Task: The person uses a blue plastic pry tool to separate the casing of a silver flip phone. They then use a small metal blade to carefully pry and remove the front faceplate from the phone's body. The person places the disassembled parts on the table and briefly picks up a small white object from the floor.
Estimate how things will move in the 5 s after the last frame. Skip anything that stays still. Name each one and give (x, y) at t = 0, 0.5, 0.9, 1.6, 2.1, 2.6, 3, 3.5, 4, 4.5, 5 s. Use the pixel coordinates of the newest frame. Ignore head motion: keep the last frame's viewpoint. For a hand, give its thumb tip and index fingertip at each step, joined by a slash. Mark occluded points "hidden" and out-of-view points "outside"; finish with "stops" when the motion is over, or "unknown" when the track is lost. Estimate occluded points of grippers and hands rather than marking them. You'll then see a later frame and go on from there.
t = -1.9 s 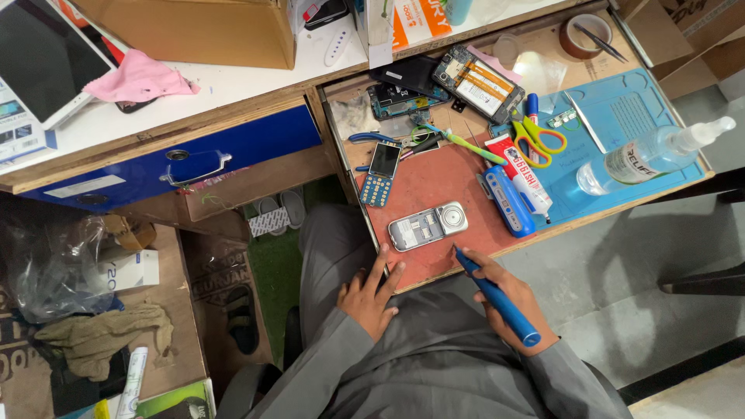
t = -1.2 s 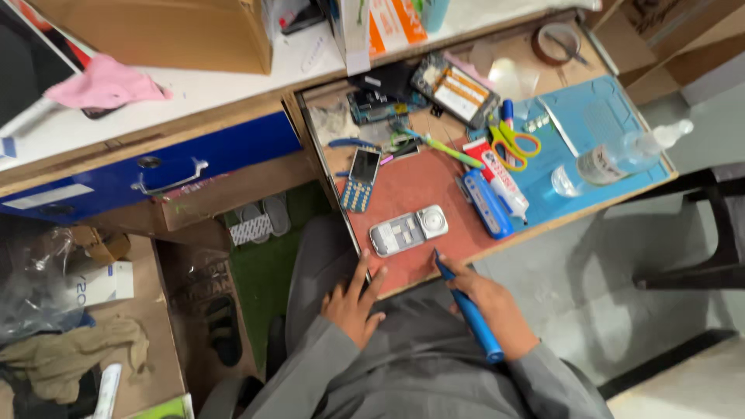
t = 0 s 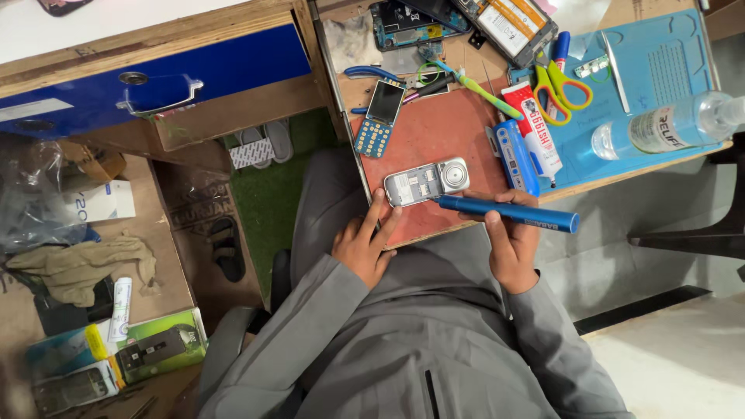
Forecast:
blue pen-shaped electric screwdriver: (506, 212) (488, 214) (479, 203) (478, 200) (476, 199) (474, 199) (473, 198) (472, 192) stops
right hand: (490, 214)/(500, 199) (466, 214)/(480, 199) (461, 199)/(466, 188) (463, 196)/(462, 190) (459, 196)/(458, 188) (457, 196)/(457, 188) (456, 195)/(453, 189) (455, 190)/(452, 184) stops

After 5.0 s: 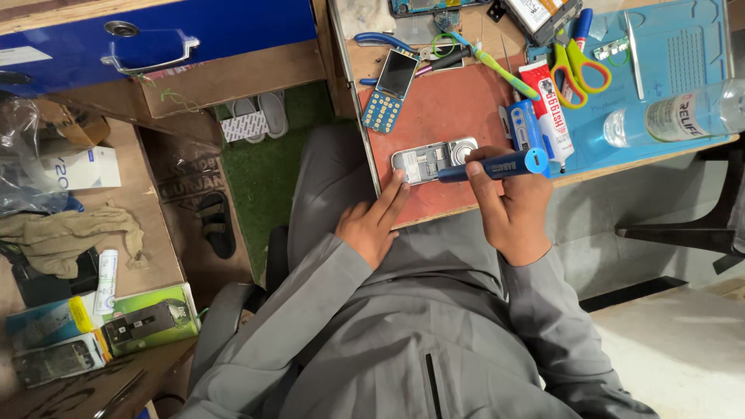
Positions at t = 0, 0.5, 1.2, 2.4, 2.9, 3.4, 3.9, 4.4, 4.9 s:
blue pen-shaped electric screwdriver: (491, 169) (552, 152) (548, 145) (545, 146) (553, 144) (556, 142) (554, 154) (577, 169) (549, 174)
left hand: (390, 239)/(405, 186) (390, 240)/(405, 186) (389, 239)/(405, 187) (390, 240)/(406, 188) (390, 238)/(406, 187) (389, 237)/(405, 185) (416, 202)/(398, 169) (446, 171)/(448, 169) (442, 121)/(431, 119)
right hand: (475, 163)/(473, 158) (539, 142)/(529, 138) (540, 135)/(529, 138) (536, 136)/(525, 134) (543, 134)/(533, 135) (546, 133)/(536, 134) (566, 146)/(539, 142) (604, 158)/(563, 156) (548, 168)/(534, 156)

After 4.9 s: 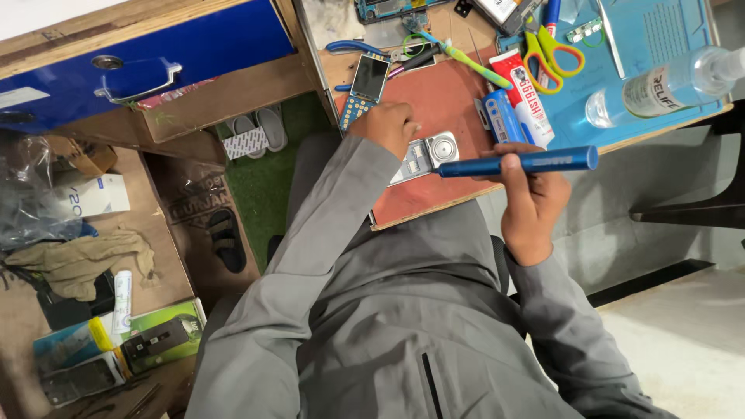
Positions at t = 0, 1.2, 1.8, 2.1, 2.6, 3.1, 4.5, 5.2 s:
blue pen-shaped electric screwdriver: (516, 164) (456, 127) (444, 125) (442, 124) (443, 120) (441, 120) (470, 120) (525, 121)
left hand: (416, 124)/(406, 123) (378, 194)/(370, 166) (386, 194)/(369, 155) (392, 188)/(377, 155) (391, 190)/(380, 156) (393, 191)/(381, 156) (394, 184)/(378, 155) (391, 129)/(394, 125)
right hand: (513, 159)/(501, 149) (443, 122)/(442, 120) (427, 121)/(431, 123) (424, 122)/(429, 122) (425, 120)/(432, 120) (425, 117)/(432, 119) (459, 110)/(458, 119) (519, 108)/(508, 116)

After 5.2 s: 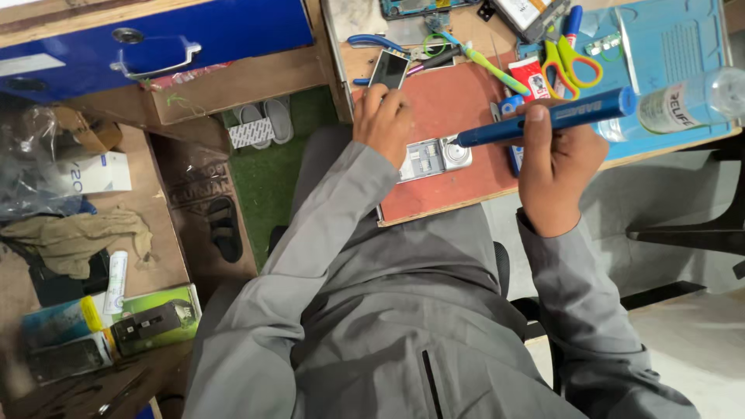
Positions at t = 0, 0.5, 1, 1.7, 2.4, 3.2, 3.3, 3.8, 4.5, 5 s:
blue pen-shaped electric screwdriver: (544, 120) (546, 132) (454, 164) (433, 176) (430, 177) (435, 167) (436, 165) (446, 151) (510, 132) (548, 132)
left hand: (405, 122)/(408, 118) (376, 145)/(376, 137) (391, 191)/(380, 152) (389, 190)/(379, 152) (391, 191)/(380, 156) (383, 184)/(393, 173) (383, 184)/(393, 173) (384, 187)/(393, 173) (406, 177)/(406, 172) (401, 132)/(407, 122)
right hand: (540, 106)/(527, 114) (546, 119)/(528, 124) (445, 159)/(437, 156) (414, 175)/(420, 165) (410, 177)/(419, 169) (416, 165)/(421, 160) (415, 164)/(421, 158) (431, 146)/(436, 146) (522, 114)/(496, 128) (558, 115)/(532, 129)

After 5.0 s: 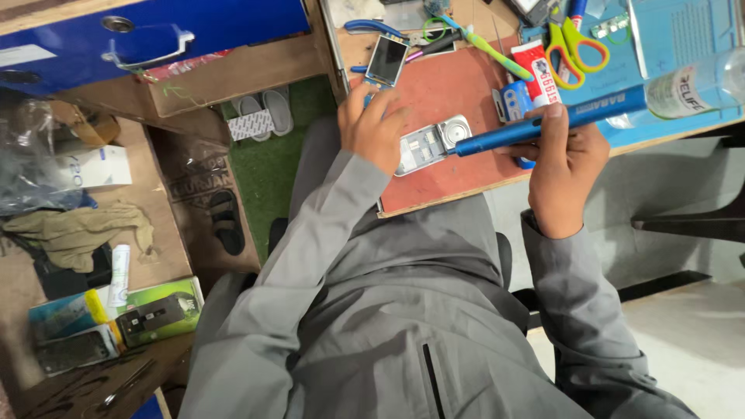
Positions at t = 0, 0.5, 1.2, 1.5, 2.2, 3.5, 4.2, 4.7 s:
blue pen-shaped electric screwdriver: (549, 123) (429, 128) (394, 129) (391, 130) (390, 126) (436, 105) (587, 103) (602, 133)
left hand: (400, 123)/(406, 113) (385, 202)/(390, 172) (388, 204)/(395, 174) (388, 202)/(396, 173) (385, 192)/(391, 171) (382, 189)/(382, 170) (425, 136)/(425, 129) (416, 148)/(407, 124)
right hand: (560, 105)/(533, 121) (419, 124)/(421, 120) (389, 126)/(396, 119) (387, 129)/(392, 125) (386, 123)/(393, 119) (435, 93)/(433, 103) (598, 87)/(557, 112) (602, 118)/(576, 129)

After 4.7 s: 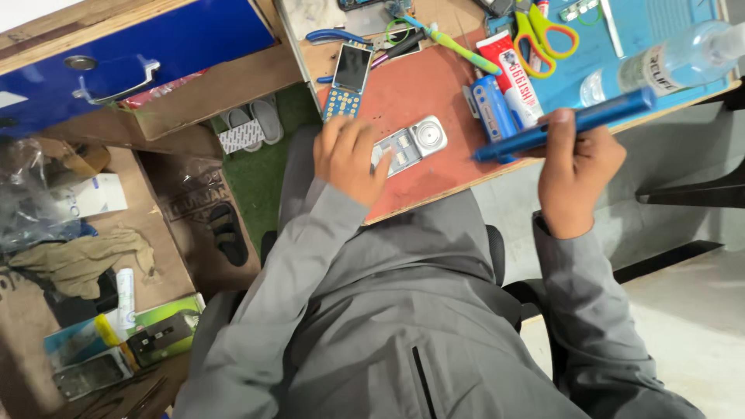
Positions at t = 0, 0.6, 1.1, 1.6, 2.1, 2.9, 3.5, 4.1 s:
blue pen-shaped electric screwdriver: (563, 128) (472, 166) (454, 151) (445, 123) (437, 133) stops
silver phone body: (407, 147) (400, 167) (409, 185) (397, 176) (400, 188) (388, 199) (398, 199) (406, 229)
left hand: (388, 154)/(375, 131) (379, 182)/(375, 155) (362, 190)/(379, 178) (367, 205)/(362, 167) (393, 221)/(375, 174) (395, 226)/(372, 173) (397, 220)/(389, 172) (392, 255)/(398, 188)
right hand: (567, 110)/(544, 122) (459, 151)/(485, 167) (440, 133)/(467, 146) (428, 113)/(459, 116) (415, 231)/(407, 164) (408, 230)/(406, 195) (411, 212)/(407, 218) (405, 230)/(415, 203)

